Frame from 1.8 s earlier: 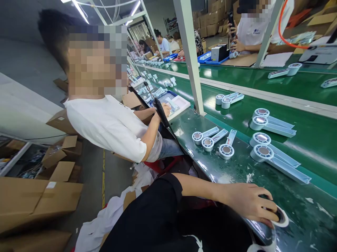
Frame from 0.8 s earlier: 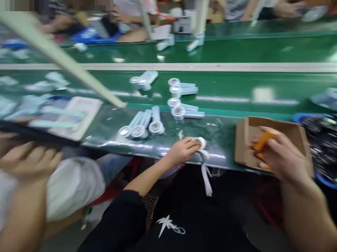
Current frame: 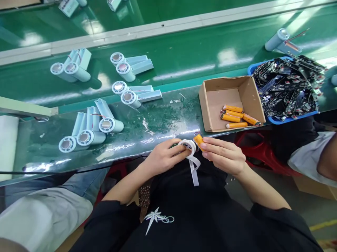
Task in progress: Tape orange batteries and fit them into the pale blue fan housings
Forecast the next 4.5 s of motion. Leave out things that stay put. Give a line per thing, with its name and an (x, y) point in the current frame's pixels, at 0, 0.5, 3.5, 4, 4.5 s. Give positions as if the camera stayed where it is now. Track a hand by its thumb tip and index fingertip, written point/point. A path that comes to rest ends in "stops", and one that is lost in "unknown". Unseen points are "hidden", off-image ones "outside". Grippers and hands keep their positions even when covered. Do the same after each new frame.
white tape roll: (187, 148) (183, 143) (188, 124) stops
orange battery: (199, 141) (199, 141) hidden hidden (202, 68)
pale blue fan housing: (132, 69) (132, 69) (169, 62) (178, 69) (186, 76)
left hand: (183, 154)/(190, 151) (179, 151)/(187, 149) (166, 75)/(164, 73) unknown
right hand: (204, 155)/(199, 160) (191, 174)/(191, 172) unknown

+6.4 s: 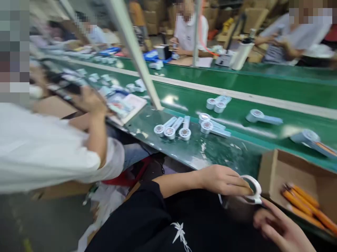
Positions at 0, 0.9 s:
white tape roll: (249, 189) (237, 179)
left hand: (238, 191)/(237, 186) (236, 184)/(246, 187)

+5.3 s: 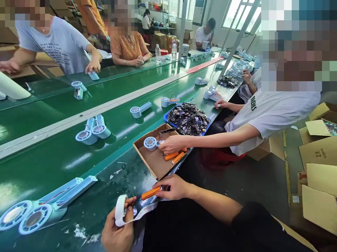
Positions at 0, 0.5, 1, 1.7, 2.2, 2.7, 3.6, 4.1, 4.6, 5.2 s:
white tape roll: (122, 210) hidden hidden (144, 199) (152, 188) (156, 189) (175, 189) hidden hidden hidden
orange battery: (151, 193) (151, 192) (154, 197) (160, 181) (162, 186) (171, 173) (215, 158) (213, 170) (212, 177) (188, 170)
pair of pale blue fan housings: (93, 131) (93, 131) (93, 131) (93, 131) (93, 131) (93, 131) (93, 131) (93, 131) (93, 131) (135, 104)
right hand: (156, 196)/(152, 187) (154, 197)/(151, 187) (159, 202)/(153, 193) (158, 189)/(154, 183) (159, 197)/(157, 188) (168, 176)/(169, 167) (220, 167)/(220, 157) unknown

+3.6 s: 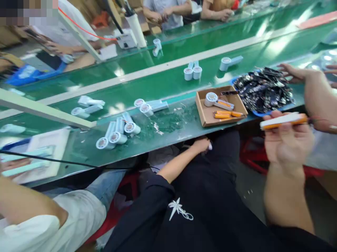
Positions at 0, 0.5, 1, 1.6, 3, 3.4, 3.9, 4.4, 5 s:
orange battery: (284, 122) (263, 145) (251, 158) (226, 143) hidden (228, 151) (195, 90) (190, 95) (202, 85)
pale blue fan housing: (230, 63) (230, 63) (230, 63) (230, 63) (260, 43) (194, 81) (186, 91) (188, 89) (191, 81)
pair of pale blue fan housings: (193, 71) (193, 71) (193, 71) (210, 59) hidden (159, 126) stops

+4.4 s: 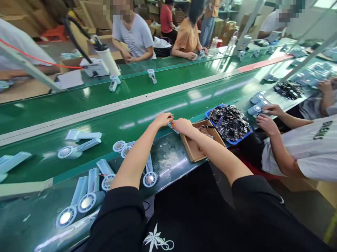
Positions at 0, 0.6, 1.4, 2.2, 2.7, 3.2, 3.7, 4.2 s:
orange battery: (173, 125) (183, 115) stops
pale blue fan housing: (172, 125) (174, 119) (205, 114) stops
pale blue fan housing with orange battery: (198, 135) (198, 135) (201, 126) (227, 152) (225, 165) (223, 185) (221, 198) (220, 197)
black circuit board: (208, 126) (208, 126) hidden (237, 145) (244, 165) (239, 159) (225, 162) (218, 164)
left hand: (171, 119)/(173, 119) (170, 118)/(170, 113) (209, 127)/(206, 125) (234, 143)/(243, 142) (238, 164)/(245, 153) (225, 170)/(225, 162) (222, 175)/(223, 178) (217, 177)/(216, 181)
right hand: (172, 127)/(174, 123) (221, 127)/(219, 129) (235, 161)/(226, 167) (236, 173)/(238, 147) (234, 166)/(224, 163) (238, 168)/(227, 166) (226, 163)/(222, 174) (222, 170)/(221, 176)

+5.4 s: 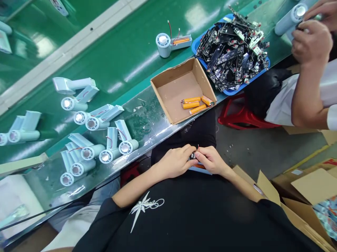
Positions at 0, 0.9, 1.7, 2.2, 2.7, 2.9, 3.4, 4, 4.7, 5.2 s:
pale blue fan housing with orange battery: (199, 168) (197, 157) (194, 155) (190, 156) (190, 154) (190, 154) (189, 153) (190, 154) (196, 147) (203, 139)
black circuit board: (193, 155) (189, 145) (184, 143) (181, 144) (181, 143) (181, 143) (180, 142) (180, 143) (186, 136) (192, 130)
left hand: (197, 160)/(195, 154) (194, 146)/(194, 145) (189, 143)/(188, 142) (186, 145)/(184, 144) stops
right hand: (194, 151)/(200, 161) (212, 161)/(211, 164) unknown

